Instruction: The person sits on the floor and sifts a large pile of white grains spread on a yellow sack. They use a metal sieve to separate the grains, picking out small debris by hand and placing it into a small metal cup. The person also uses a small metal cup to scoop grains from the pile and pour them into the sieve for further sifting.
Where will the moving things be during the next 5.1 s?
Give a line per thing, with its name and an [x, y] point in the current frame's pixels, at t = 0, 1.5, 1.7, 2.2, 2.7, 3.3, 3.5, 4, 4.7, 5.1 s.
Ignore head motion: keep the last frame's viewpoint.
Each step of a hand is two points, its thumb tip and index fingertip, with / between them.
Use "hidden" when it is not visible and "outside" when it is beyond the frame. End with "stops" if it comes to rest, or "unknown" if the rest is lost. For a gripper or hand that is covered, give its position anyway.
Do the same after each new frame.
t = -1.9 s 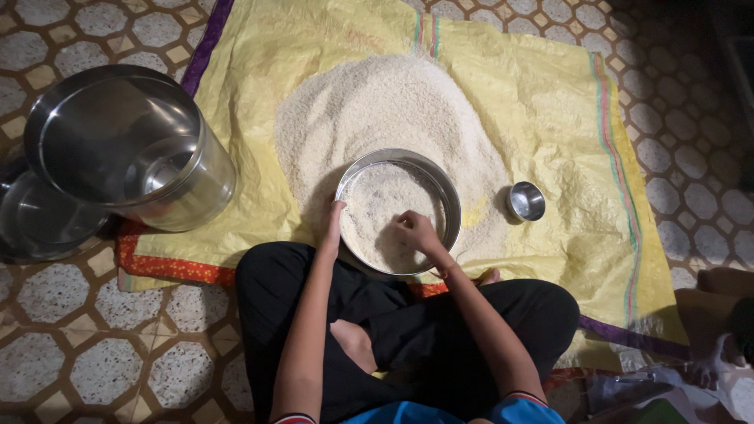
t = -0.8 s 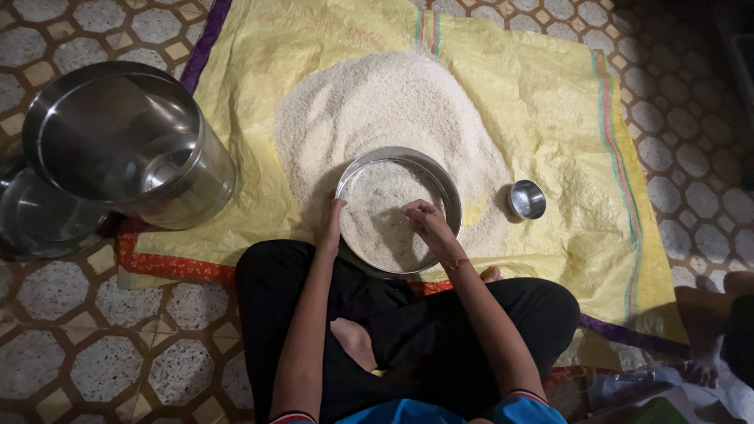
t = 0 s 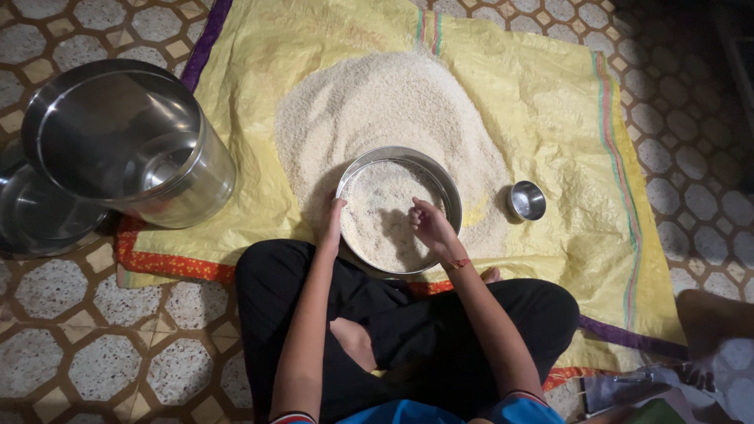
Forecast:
right hand: [415, 199]/[421, 211] [394, 223]/[397, 221] [409, 211]/[404, 215] [419, 200]/[417, 204] [516, 189]/[517, 180] [548, 191]/[549, 191] [537, 189]/[557, 193] [530, 186]/[546, 178] [369, 213]/[378, 180] [380, 248]/[371, 235]

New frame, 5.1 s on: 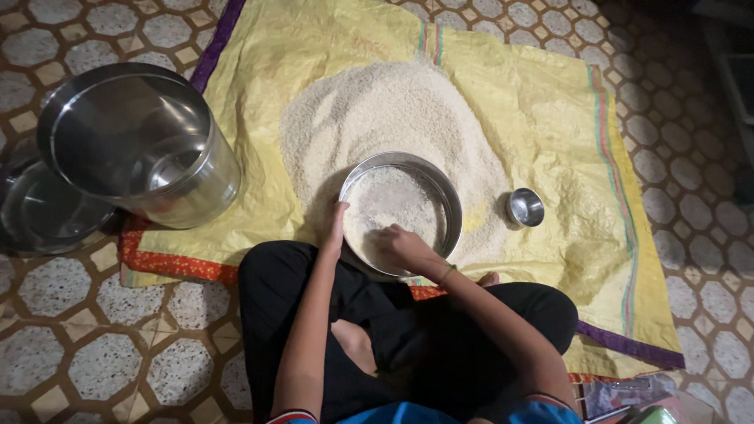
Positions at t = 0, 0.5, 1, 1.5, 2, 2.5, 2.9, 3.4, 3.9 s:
right hand: [383, 252]/[374, 240] [400, 236]/[399, 234] [406, 229]/[403, 226] [554, 194]/[555, 188] [552, 189]/[553, 189] [374, 241]/[377, 248] [392, 213]/[399, 195] [371, 250]/[376, 247] [391, 229]/[388, 227]

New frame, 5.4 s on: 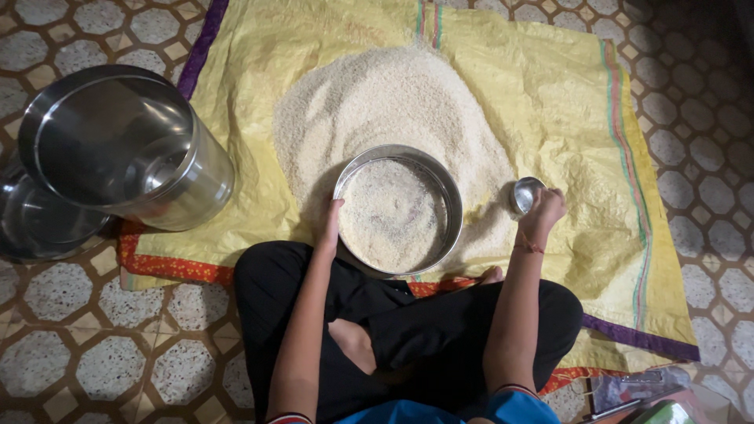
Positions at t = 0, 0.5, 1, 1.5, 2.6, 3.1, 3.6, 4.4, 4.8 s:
right hand: [548, 187]/[549, 183] [422, 216]/[433, 226] [372, 222]/[365, 219] [360, 242]/[359, 210] [378, 220]/[382, 218] [380, 220]/[380, 217] [380, 219]/[380, 214] [423, 191]/[417, 181] [523, 174]/[522, 168]

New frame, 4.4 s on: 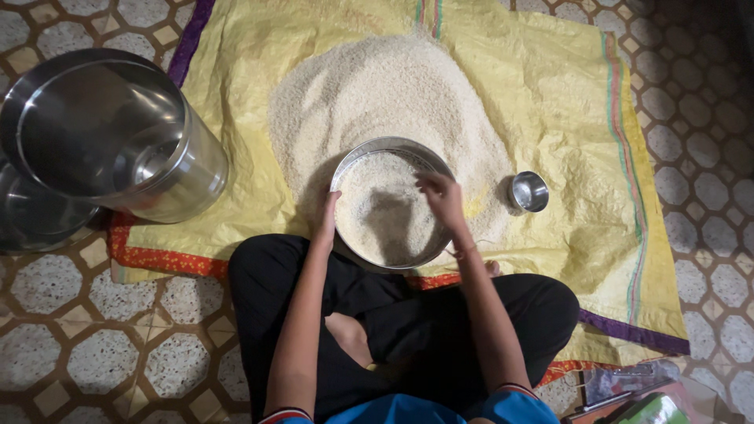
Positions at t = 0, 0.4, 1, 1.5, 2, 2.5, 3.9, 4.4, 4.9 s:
right hand: [423, 185]/[417, 174] [524, 169]/[523, 163] [530, 187]/[534, 181] [522, 183]/[529, 180] [468, 158]/[475, 156] [456, 134]/[463, 128] [455, 136]/[459, 132] [453, 137]/[457, 135] [460, 141]/[461, 143]

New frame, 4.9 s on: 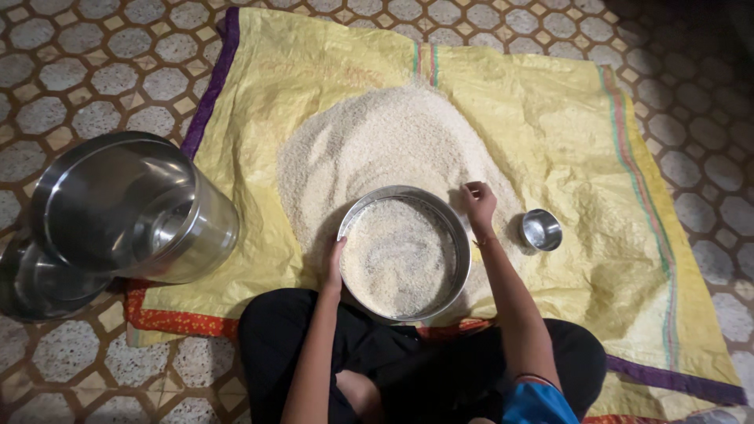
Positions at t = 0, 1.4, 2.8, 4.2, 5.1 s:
left hand: [341, 240]/[346, 234] [402, 269]/[401, 252] [410, 279]/[403, 275] [391, 275]/[403, 268] [416, 288]/[418, 289]
right hand: [463, 187]/[464, 188] [459, 251]/[410, 246] [448, 256]/[400, 257] [441, 258]/[409, 247] [441, 261]/[404, 255]

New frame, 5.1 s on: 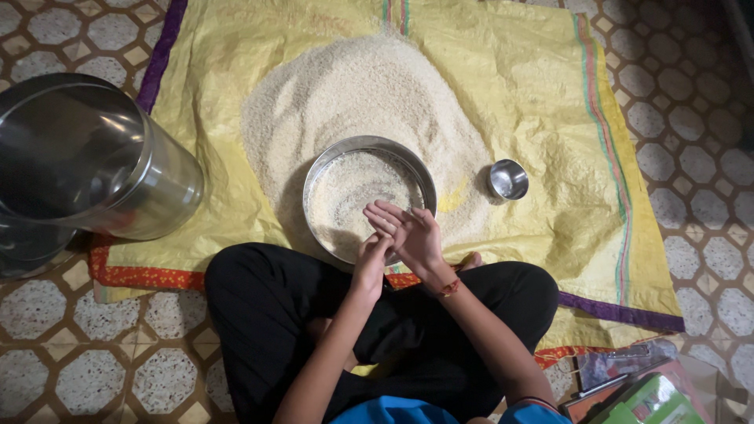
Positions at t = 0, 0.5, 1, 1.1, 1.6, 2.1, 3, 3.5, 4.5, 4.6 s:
left hand: [390, 238]/[392, 239] [376, 238]/[388, 233] [360, 230]/[382, 219] [355, 227]/[379, 217] [349, 225]/[377, 213] [354, 221]/[360, 201] [351, 211]/[361, 197] [322, 202]/[306, 195] [313, 198]/[301, 193] [310, 195]/[302, 191]
right hand: [412, 208]/[377, 203] [414, 205]/[380, 200] [413, 203]/[392, 191] [409, 206]/[392, 192] [405, 208]/[393, 197] [406, 205]/[381, 209] [402, 210]/[358, 221] [528, 164]/[484, 156] [551, 166]/[520, 158] [494, 164]/[475, 164]

